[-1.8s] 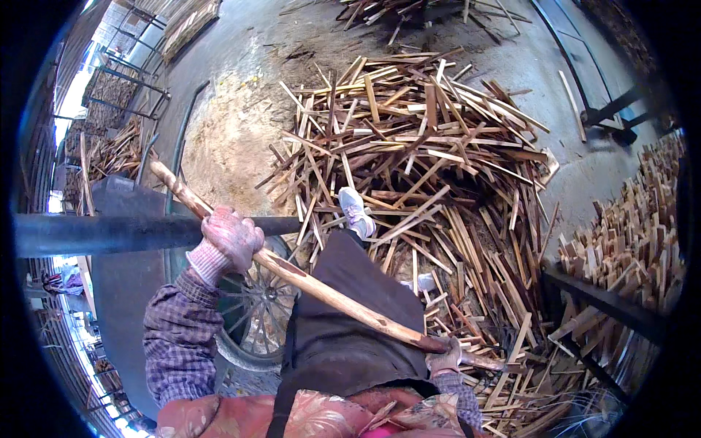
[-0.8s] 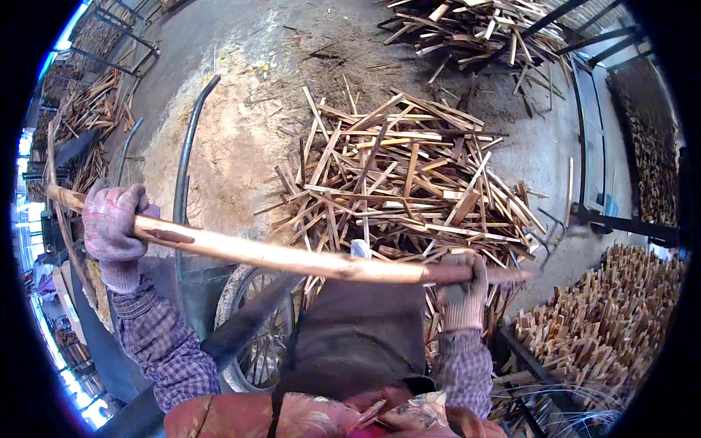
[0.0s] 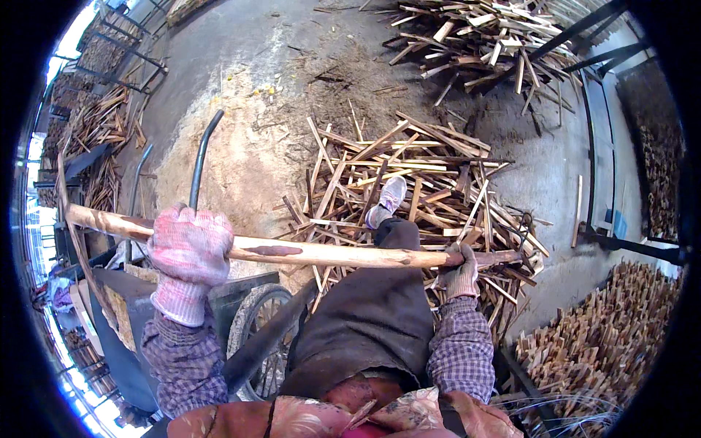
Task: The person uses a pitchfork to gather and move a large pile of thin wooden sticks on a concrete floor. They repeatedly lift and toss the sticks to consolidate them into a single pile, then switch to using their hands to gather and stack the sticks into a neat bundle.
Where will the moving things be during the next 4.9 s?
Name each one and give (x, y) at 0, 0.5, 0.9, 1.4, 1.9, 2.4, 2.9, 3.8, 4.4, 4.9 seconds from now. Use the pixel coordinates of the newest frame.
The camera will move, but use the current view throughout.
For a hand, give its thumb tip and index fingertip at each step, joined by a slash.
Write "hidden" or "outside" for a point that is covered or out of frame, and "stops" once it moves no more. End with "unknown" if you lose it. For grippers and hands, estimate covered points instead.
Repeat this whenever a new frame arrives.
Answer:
wooden-handled pitchfork: (350, 256) (352, 242) (349, 239) (355, 144) (309, 89) (335, 46) (363, 14) (319, 59) (215, 214) (209, 181)
left hand: (221, 248)/(214, 241) (229, 160)/(230, 155) (216, 129)/(217, 126) (252, 30)/(261, 28) outside outside outside outside (215, 188)/(210, 194) (218, 172)/(216, 184)
right hand: (463, 245)/(461, 249) (453, 214)/(449, 216) (449, 195)/(447, 196) (419, 72)/(412, 72) (350, 34)/(345, 33) (344, 38)/(341, 37) (336, 12)/(336, 14) (230, 70)/(237, 67) (176, 185)/(184, 185) (237, 137)/(236, 147)

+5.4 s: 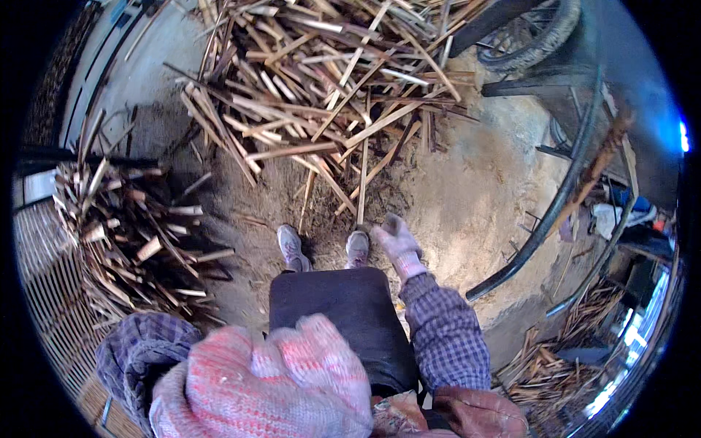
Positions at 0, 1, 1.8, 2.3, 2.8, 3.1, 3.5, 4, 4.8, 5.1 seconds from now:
large bundle of wooden sticks: hidden (291, 175) (312, 126) (322, 142) (336, 146) (331, 152) (329, 142) (320, 162) (230, 175) (251, 205)
handful of wooden sticks: hidden (383, 170) (382, 174) (424, 240) (447, 179) (427, 166) (419, 254) (440, 217) (406, 192) (394, 190)
left hand: (307, 347)/(281, 342) (282, 203)/(273, 187) (297, 137)/(297, 107) (294, 160)/(299, 131) (291, 167)/(293, 145) (297, 171)/(293, 151) (294, 172)/(286, 152) (286, 197)/(282, 185) (227, 218)/(221, 208) (260, 238)/(245, 213)
right hand: (376, 228)/(395, 215) (368, 179)/(384, 177) (369, 178)/(387, 172) (409, 275)/(417, 275) (424, 184)/(445, 183) (412, 183)/(430, 181) (390, 280)/(409, 279) (398, 252)/(414, 247) (388, 195)/(410, 180) (378, 194)/(400, 174)

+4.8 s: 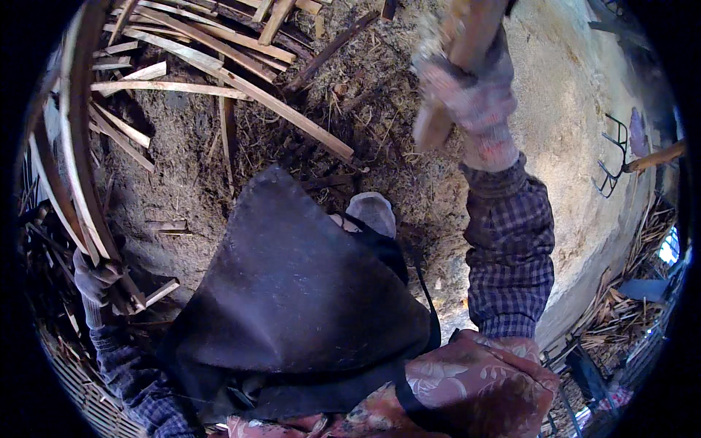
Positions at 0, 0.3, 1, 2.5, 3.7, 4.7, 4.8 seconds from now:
large bundle of wooden sticks: (74, 175) (81, 225) (54, 292) (210, 154) (214, 126) (235, 148) (234, 154)
handful of wooden sticks: (466, 49) (430, 41) outside (229, 127) hidden hidden hidden
handful of wooden sticks: hidden hidden hidden hidden outside (388, 64) (388, 51)
left hand: (104, 252)/(98, 235) (138, 282)/(113, 235) (107, 313)/(95, 268) (210, 181)/(231, 170) (260, 163)/(248, 163) (240, 165)/(236, 159) (237, 169)/(233, 165)
right hand: (415, 67)/(467, 14) (381, 68)/outside (335, 70)/outside (252, 203)/(268, 132) outside (432, 185)/(442, 155) (432, 204)/(449, 170)

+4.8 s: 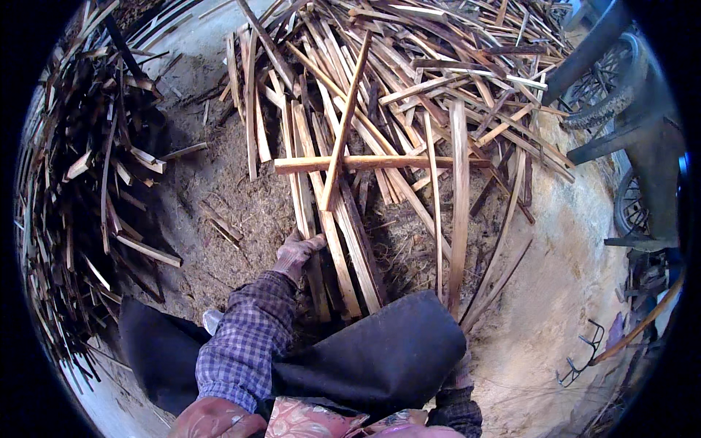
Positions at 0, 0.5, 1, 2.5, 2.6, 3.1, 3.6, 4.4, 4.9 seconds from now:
large bundle of wooden sticks: (329, 224) (312, 213) (318, 211) (312, 220) (307, 222) (318, 201) (315, 198) (320, 204) (313, 210)
handful of wooden sticks: (462, 230) (280, 195) (299, 199) (303, 229) (298, 230) (306, 216) (307, 217) hidden hidden
handful of dark wooden sticks: hidden (468, 140) (468, 140) (520, 157) (518, 160) (497, 164) (498, 199) (346, 183) (338, 191)
left hand: (326, 236)/(318, 230) (305, 227)/(318, 226) (336, 217)/(332, 218) (309, 225)/(306, 228) (304, 226)/(301, 229) (313, 216)/(315, 217) (317, 215)/(319, 216) (308, 209)/(318, 215) (308, 219)/(307, 226)
right hand: (432, 344)/(454, 326) (321, 271)/(340, 225) (352, 140)/(380, 113) (519, 187)/(539, 179) (516, 186)/(527, 183) (483, 210)/(519, 204) (485, 253)/(509, 248) (358, 260)/(383, 229) (525, 169)/(541, 128)

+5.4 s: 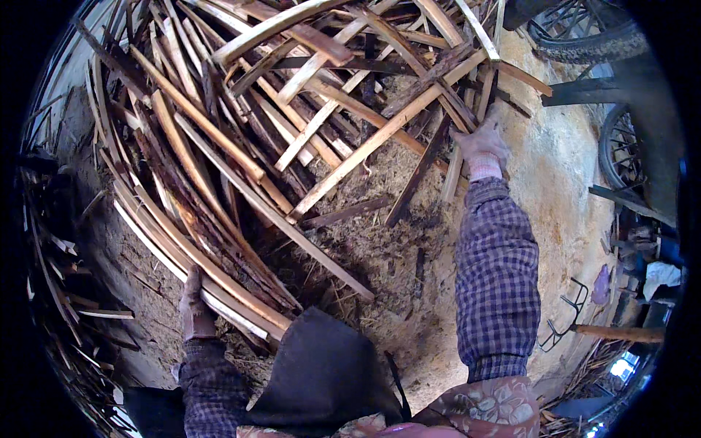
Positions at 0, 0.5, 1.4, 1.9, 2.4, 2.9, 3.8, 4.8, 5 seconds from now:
large bundle of wooden sticks: (203, 246) (196, 242) (193, 254) (207, 259) (205, 253) (190, 260) (220, 267) (218, 250) (211, 254)
handful of wooden sticks: (460, 104) (455, 189) (440, 231) (516, 280) (308, 112) (165, 211) (192, 201) hidden hidden
handful of wooden sticks: hidden hidden hidden hidden hidden (433, 185) (456, 96) (461, 278) (385, 220)
left hand: (189, 272)/(199, 266) (194, 261)/(203, 252) (193, 265)/(204, 256) (198, 264)/(207, 255) (193, 264)/(211, 253) (158, 271)/(191, 250) (181, 263)/(198, 256) (191, 258)/(206, 246) (192, 258)/(206, 245)
right hand: (451, 132)/(496, 104) (438, 231)/(469, 223) (419, 277)/(443, 262) (473, 327)/(494, 308) (322, 198)/(348, 149) (222, 273)/(221, 239) (468, 167)/(496, 140) (422, 343)/(443, 325) (363, 335)/(391, 299)

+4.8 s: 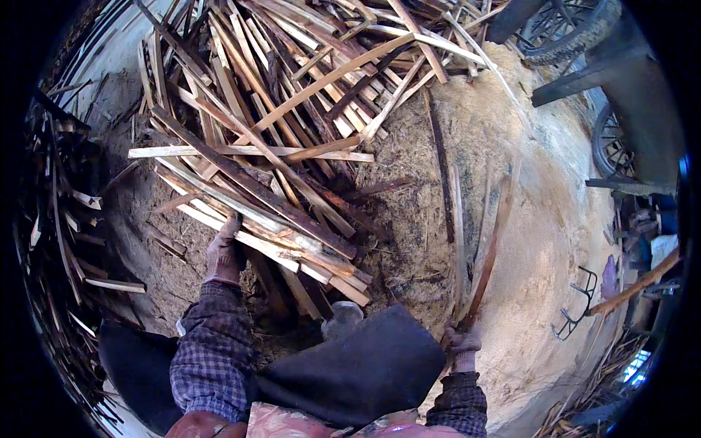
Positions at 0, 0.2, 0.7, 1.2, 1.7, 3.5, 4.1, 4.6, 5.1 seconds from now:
handful of wooden sticks: (476, 246) (415, 158) (230, 141) (234, 170) (224, 164) hidden hidden hidden hidden
handful of pale wooden sticks: hidden hidden (397, 66) (397, 66) (397, 59) (451, 258) (437, 244) (439, 251) (428, 242)
thin dark wooden stick: (440, 164) (440, 164) (440, 164) (463, 227) hidden hidden hidden hidden hidden
left hand: (232, 215)/(244, 212) (232, 215)/(244, 212) (219, 210)/(241, 210) (226, 212)/(237, 209) (230, 215)/(243, 212) (223, 208)/(240, 203) (212, 203)/(230, 197) (213, 200)/(230, 194) (220, 197)/(241, 193)
right hand: (445, 320)/(462, 305) (396, 279)/(420, 245) (306, 207)/(337, 169) (447, 280)/(464, 279) (396, 73)/(430, 84) (428, 324)/(439, 311) (464, 297)/(488, 269) (501, 285)/(496, 272) (435, 293)/(456, 271)

